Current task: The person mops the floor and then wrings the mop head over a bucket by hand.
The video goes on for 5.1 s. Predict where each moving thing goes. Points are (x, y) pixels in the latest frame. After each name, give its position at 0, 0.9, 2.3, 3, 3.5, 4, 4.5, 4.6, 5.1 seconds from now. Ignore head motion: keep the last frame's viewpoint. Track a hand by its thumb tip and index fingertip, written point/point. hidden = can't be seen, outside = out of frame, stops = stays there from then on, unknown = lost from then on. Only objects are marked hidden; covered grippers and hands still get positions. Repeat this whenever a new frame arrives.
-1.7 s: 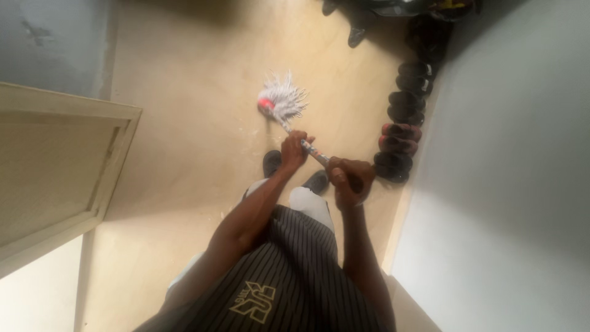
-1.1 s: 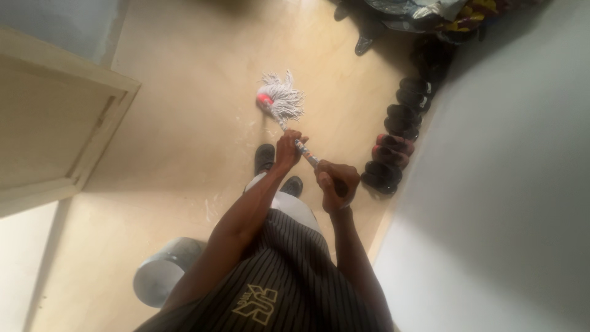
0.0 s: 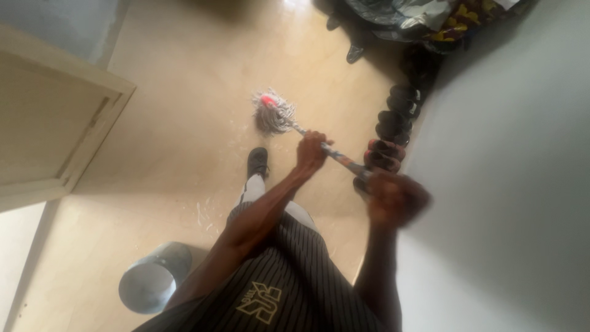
white string mop with red cap and patterned handle: (268, 101) (292, 132) (321, 133) (325, 138) (336, 137) (367, 129) (375, 150) (370, 156) (370, 175)
left hand: (332, 141)/(324, 145) (329, 164)/(328, 165) (352, 177)/(344, 177) (362, 182)/(356, 183) (359, 184)/(352, 182) (381, 185)/(376, 183) (377, 197)/(379, 197) (374, 199)/(375, 200) (378, 215)/(380, 215)
right hand: (395, 183)/(388, 186) (389, 194)/(378, 204) (395, 228)/(389, 245) (426, 234)/(425, 245) (421, 238)/(420, 240) (425, 247)/(423, 250) (438, 254)/(435, 267) (443, 254)/(442, 264) (491, 293)/(463, 306)

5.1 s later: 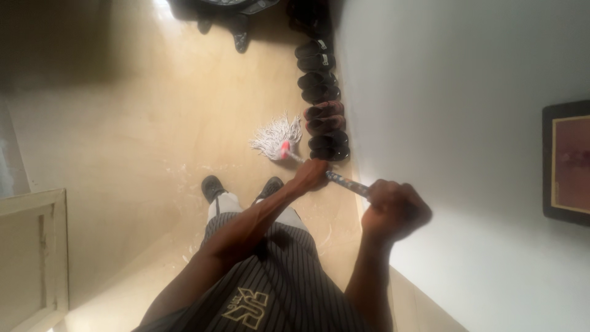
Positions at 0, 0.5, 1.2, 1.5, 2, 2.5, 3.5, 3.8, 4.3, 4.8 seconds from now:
white string mop with red cap and patterned handle: (286, 147) (286, 100) (282, 121) (296, 127) (285, 148) (286, 149) (309, 148) (310, 150) (322, 146) (326, 150)
left hand: (325, 176)/(327, 176) (320, 153)/(315, 153) (327, 165)/(326, 165) (344, 174)/(337, 172) (331, 186)/(332, 187) (328, 189)/(327, 191) (357, 190)/(351, 188) (358, 190)/(351, 189) (363, 186)/(359, 186) (361, 179)/(357, 182)
right hand: (400, 187)/(387, 210) (346, 180)/(340, 192) (377, 191)/(374, 208) (394, 200)/(390, 224) (404, 205)/(404, 227) (405, 207)/(404, 227) (414, 216)/(401, 230) (410, 217)/(406, 229) (403, 217)/(402, 231) (387, 224)/(384, 224)

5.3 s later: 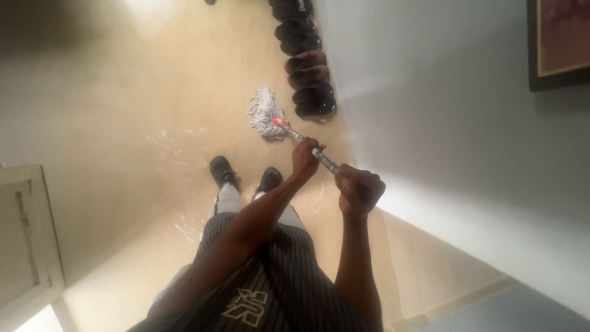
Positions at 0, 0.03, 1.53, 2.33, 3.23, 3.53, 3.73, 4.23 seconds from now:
white string mop with red cap and patterned handle: (278, 123) (276, 123) (248, 120) (269, 107) (229, 117) (246, 126) (256, 136) (234, 119)
left hand: (322, 147)/(319, 149) (321, 147)/(317, 150) (305, 151)/(302, 150) (317, 144)/(311, 141) (287, 140)/(279, 139) (296, 146)/(288, 148) (299, 149)/(291, 152) (309, 133)/(304, 137)
right hand: (347, 180)/(346, 178) (346, 180)/(345, 178) (358, 175)/(353, 195) (338, 170)/(334, 186) (304, 174)/(313, 192) (304, 164)/(309, 185) (299, 160)/(307, 179) (349, 190)/(346, 177)

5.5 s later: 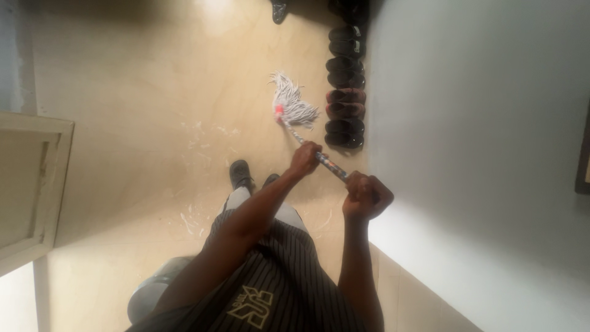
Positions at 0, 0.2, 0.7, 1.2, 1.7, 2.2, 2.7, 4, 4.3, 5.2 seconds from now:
white string mop with red cap and patterned handle: (279, 112) (253, 113) (275, 115) (244, 119) (258, 123) (227, 119) (203, 117) (261, 108) (264, 117) (217, 130)
left hand: (327, 156)/(319, 155) (311, 154)/(302, 157) (325, 155)/(318, 154) (294, 159)/(292, 159) (307, 160)/(300, 160) (285, 158)/(279, 160) (265, 154)/(258, 159) (305, 138)/(301, 135) (301, 148)/(296, 149) (282, 144)/(272, 150)
right hand: (367, 178)/(366, 198) (350, 182)/(348, 184) (352, 181)/(351, 187) (340, 182)/(341, 181) (328, 180)/(333, 195) (323, 179)/(325, 179) (297, 177)/(294, 179) (332, 161)/(327, 170) (318, 170)/(314, 184) (309, 151)/(313, 169)

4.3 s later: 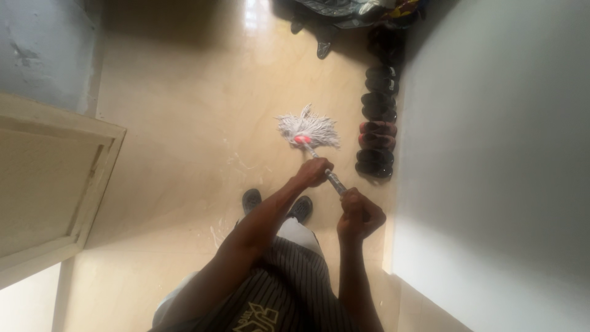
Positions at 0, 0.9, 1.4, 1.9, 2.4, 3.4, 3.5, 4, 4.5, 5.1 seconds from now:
white string mop with red cap and patterned handle: (302, 140) (258, 148) (274, 133) (289, 145) (249, 149) (270, 152) (271, 153) (309, 146) (316, 152) (274, 158)
left hand: (331, 173)/(325, 174) (313, 167)/(303, 172) (318, 165)/(311, 166) (336, 183)/(335, 182) (315, 176)/(308, 178) (325, 181)/(318, 182) (326, 179)/(319, 182) (353, 179)/(346, 177) (357, 189)/(350, 187) (323, 181)/(316, 183)
right hand: (352, 197)/(346, 210) (345, 178)/(347, 196) (340, 186)/(335, 205) (398, 206)/(382, 223) (367, 194)/(368, 214) (376, 199)/(375, 218) (372, 199)/(373, 218) (382, 204)/(382, 224) (395, 209)/(392, 232) (369, 196)/(371, 215)

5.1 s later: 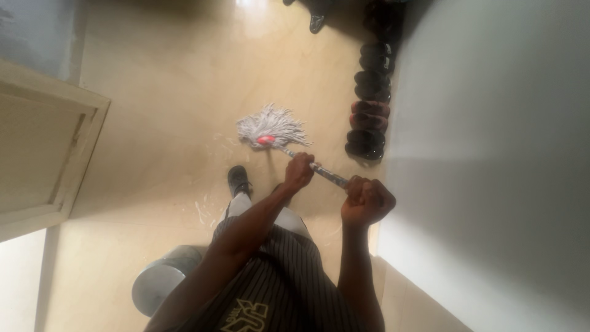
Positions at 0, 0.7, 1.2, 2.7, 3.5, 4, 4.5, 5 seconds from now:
white string mop with red cap and patterned handle: (266, 140) (258, 113) (276, 137) (230, 131) (227, 138) (212, 145) (246, 120) (292, 129)
left hand: (319, 163)/(311, 164) (342, 152)/(344, 150) (332, 173)/(325, 173) (292, 168)/(290, 169) (289, 164)/(287, 167) (306, 172)/(300, 173) (311, 159)/(308, 156) (338, 172)/(335, 170)
right hand: (367, 184)/(369, 204) (445, 202)/(437, 206) (372, 181)/(371, 203) (337, 175)/(335, 196) (335, 160)/(335, 183) (395, 170)/(372, 182) (351, 170)/(343, 186) (376, 182)/(373, 203)

